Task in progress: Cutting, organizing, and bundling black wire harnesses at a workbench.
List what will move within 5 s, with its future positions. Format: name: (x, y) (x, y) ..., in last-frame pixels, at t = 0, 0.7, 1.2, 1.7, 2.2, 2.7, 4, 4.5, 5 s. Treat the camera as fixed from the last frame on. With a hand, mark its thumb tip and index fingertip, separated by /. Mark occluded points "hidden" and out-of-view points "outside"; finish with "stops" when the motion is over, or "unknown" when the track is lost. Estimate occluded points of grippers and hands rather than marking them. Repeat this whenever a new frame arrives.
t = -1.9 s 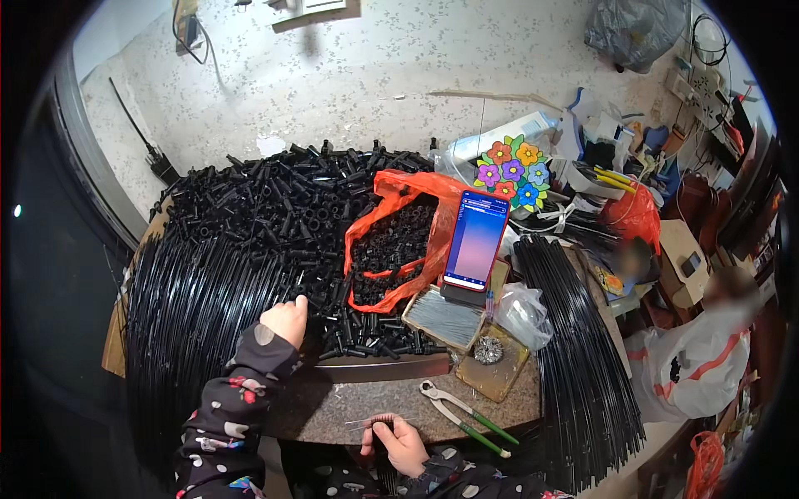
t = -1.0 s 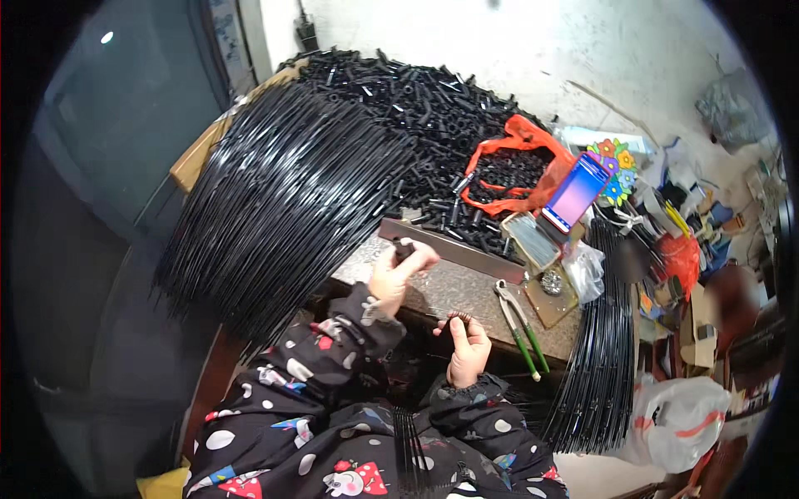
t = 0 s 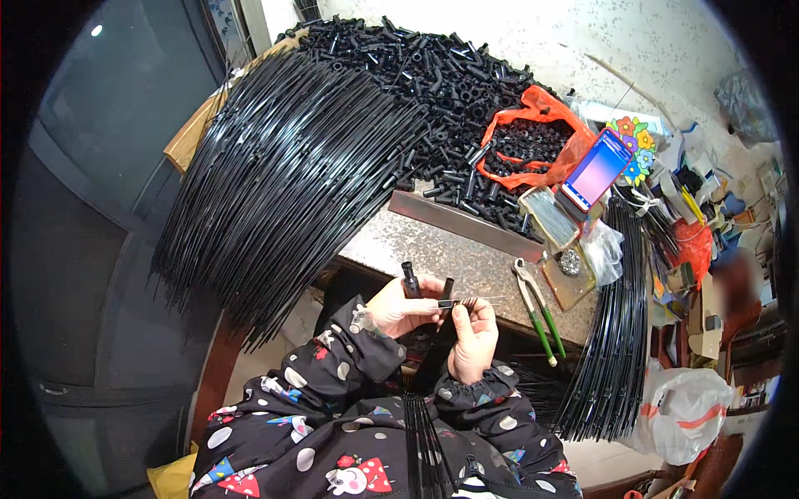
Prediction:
long black plastic sleeve: (411, 279) (404, 275) (401, 275) (399, 276) (409, 307) (408, 292) (441, 269) (438, 266) (445, 277)
short black plastic hub: (447, 292) (442, 288) (441, 286) (441, 288) (445, 292) (444, 294) (441, 303) (436, 305) (441, 311)
left hand: (434, 303)/(444, 289) (430, 300)/(438, 285) (429, 299)/(436, 284) (429, 300)/(436, 287) (443, 313)/(441, 290) (441, 311)/(446, 297) (446, 280)/(456, 263) (440, 286)/(452, 262) (443, 298)/(437, 283)
right hand: (453, 309)/(461, 302) (450, 307)/(459, 299) (448, 308)/(457, 300) (446, 309)/(454, 302) (450, 308)/(457, 300) (454, 314)/(436, 302) (439, 318)/(435, 322) stops

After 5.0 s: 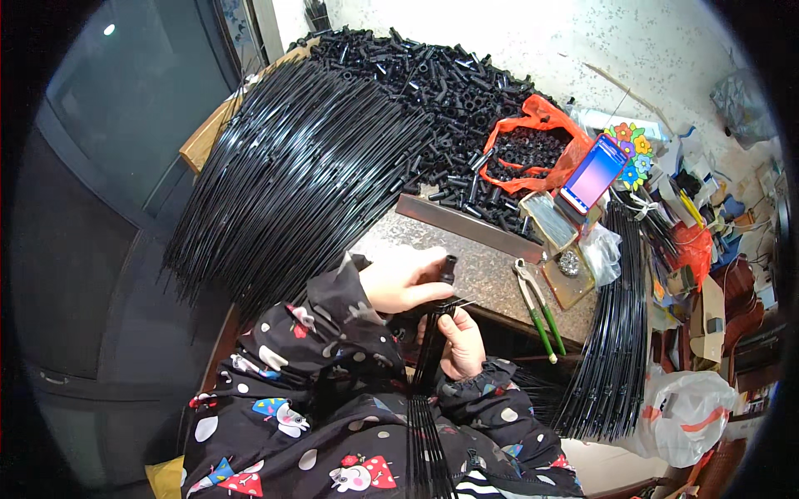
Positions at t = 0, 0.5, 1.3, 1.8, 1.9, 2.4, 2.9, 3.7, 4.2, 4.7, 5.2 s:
bundle of thin black ribs: (421, 397) (420, 397) (420, 406) (462, 316) (446, 309) (415, 337) (427, 309) (420, 299) (426, 308) (430, 292) (408, 288)
long black plastic sleeve: (447, 272) (449, 288) (437, 350) (482, 280) (472, 287) (433, 324) (437, 272) (429, 264) (442, 267) (439, 277) (418, 285)
short black plastic hub: (443, 304) (446, 314) (456, 309) (463, 305) (465, 304) (449, 300) (434, 296) (428, 286) (436, 295) hidden hidden
left hand: (445, 291)/(439, 277) (437, 319)/(451, 290) (420, 354)/(427, 343) (456, 329)/(463, 258) (467, 323)/(466, 283) (425, 345)/(440, 317) (443, 312)/(445, 294) (440, 305)/(436, 299) (445, 309)/(448, 294) (455, 293)/(458, 280) (440, 303)/(429, 287)
right hand: (440, 316)/(436, 315) (444, 323)/(439, 319) (432, 366)/(422, 358) (468, 307)/(475, 294) (454, 315)/(463, 303) (430, 348)/(443, 332) (443, 305)/(451, 300) (472, 288)/(475, 285) (439, 303)/(457, 295) (457, 302)/(463, 294) (554, 254)/(553, 252)

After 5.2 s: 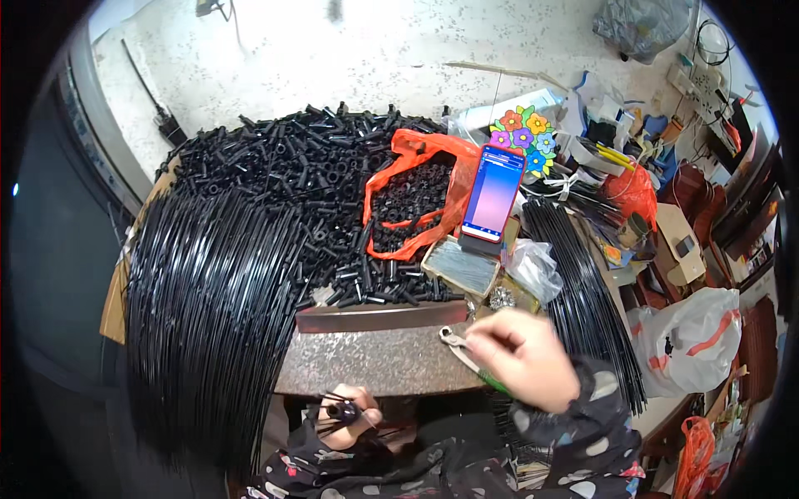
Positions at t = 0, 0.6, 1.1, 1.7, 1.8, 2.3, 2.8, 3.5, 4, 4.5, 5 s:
right hand: (470, 342)/(471, 335) (506, 229)/(502, 195) (504, 234)/(502, 204) (520, 214)/(526, 182) (519, 213)/(526, 181) (511, 217)/(514, 183) (506, 215)/(505, 183) (504, 219)/(506, 189) (508, 209)/(510, 177) (509, 207)/(514, 175) (505, 202)/(510, 170)

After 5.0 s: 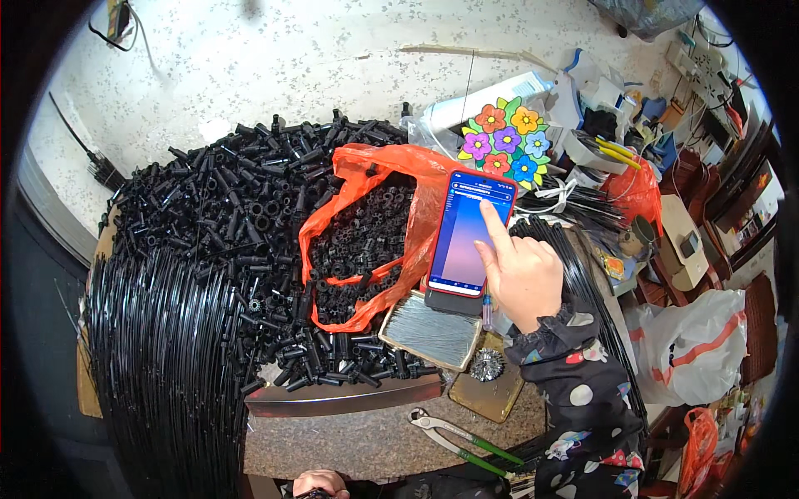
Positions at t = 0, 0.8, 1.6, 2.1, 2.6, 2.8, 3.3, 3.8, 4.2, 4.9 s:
left hand: (347, 484)/outside (345, 483)/(327, 492) unknown
right hand: (482, 246)/(487, 203) (495, 245)/(504, 211) (467, 261)/(466, 223) (467, 264)/(473, 232) (463, 270)/(467, 237) (462, 284)/(463, 249) (465, 313)/(463, 277) (441, 326)/(442, 295) (449, 325)/(455, 298) (453, 327)/(467, 310)

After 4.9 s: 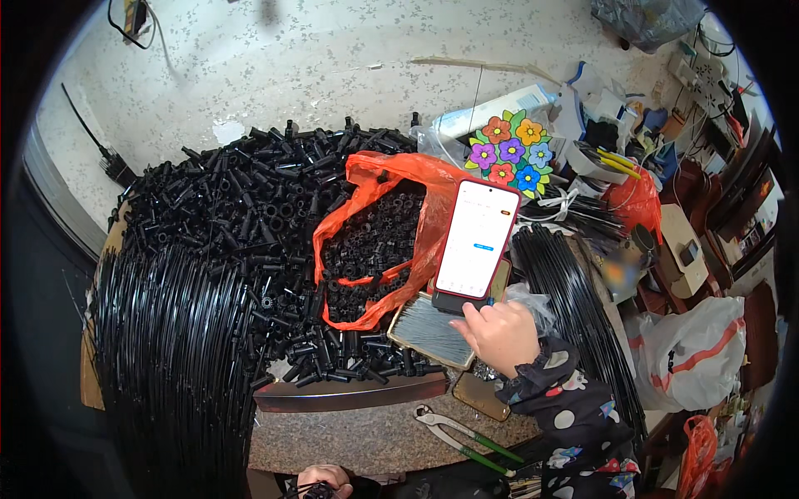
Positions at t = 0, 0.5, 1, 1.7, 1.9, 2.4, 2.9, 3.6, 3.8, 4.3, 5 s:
bundle of thin black ribs: (312, 492) (311, 490) (324, 474) outside outside outside outside outside outside outside outside
long black plastic sleeve: (321, 493) (320, 490) (325, 473) outside outside outside outside outside outside outside outside
green-handled pincers: (463, 438) (463, 438) (459, 431) outside outside outside outside outside outside outside outside
left hand: (348, 482)/(336, 485) (348, 484)/(332, 488) (351, 475)/(340, 475) outside outside outside outside unknown
right hand: (456, 327)/(470, 311) (457, 329)/(473, 314) (469, 468)/(459, 446) outside outside outside outside outside outside outside outside

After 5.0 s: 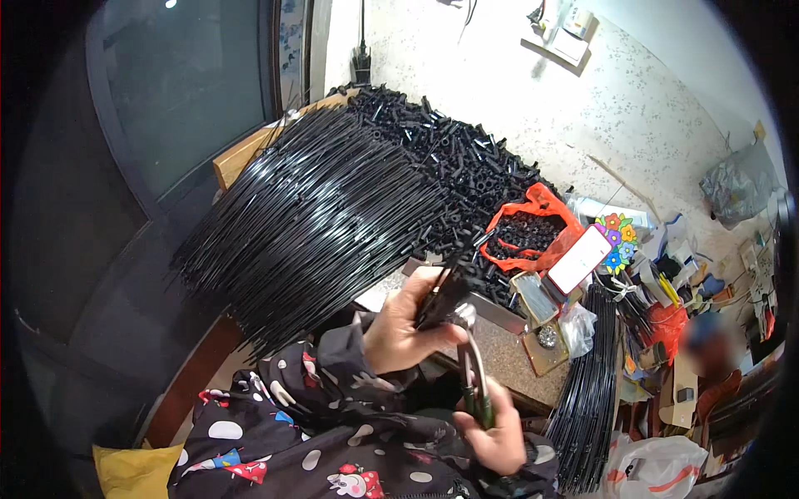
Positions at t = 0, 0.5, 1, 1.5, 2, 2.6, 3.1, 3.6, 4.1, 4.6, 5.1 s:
bundle of thin black ribs: (434, 307) (423, 305) (438, 312) (434, 300) (444, 312) (436, 308) (415, 301) (430, 304) (471, 338) (481, 355) (451, 340)
long black plastic sleeve: (454, 293) (444, 282) (466, 296) (454, 282) (472, 303) (463, 288) (417, 283) (434, 294) (481, 331) (502, 343) (462, 329)
green-handled pincers: (474, 372) (506, 353) (460, 402) (455, 384) (468, 391) (465, 385) (522, 323) (528, 323) (588, 315) (580, 340) (562, 326)
left hand: (463, 337)/(452, 291) (438, 334)/(437, 325) (464, 326)/(456, 315) (475, 335)/(464, 312) (471, 379)/(472, 312) (477, 358)/(458, 315) (458, 328)/(447, 298) (469, 336)/(460, 301) (495, 370)/(499, 332) (513, 389)/(508, 329) (486, 373)/(494, 323)
right hand: (461, 417)/(468, 392) (523, 395)/(527, 383) (459, 436)/(448, 414) (448, 429)/(447, 398) (460, 429)/(463, 393) (458, 422)/(441, 392) (498, 356)/(500, 352) (547, 345)/(546, 337) (544, 334)/(552, 332) (501, 364)/(518, 358) (500, 370)/(511, 359)

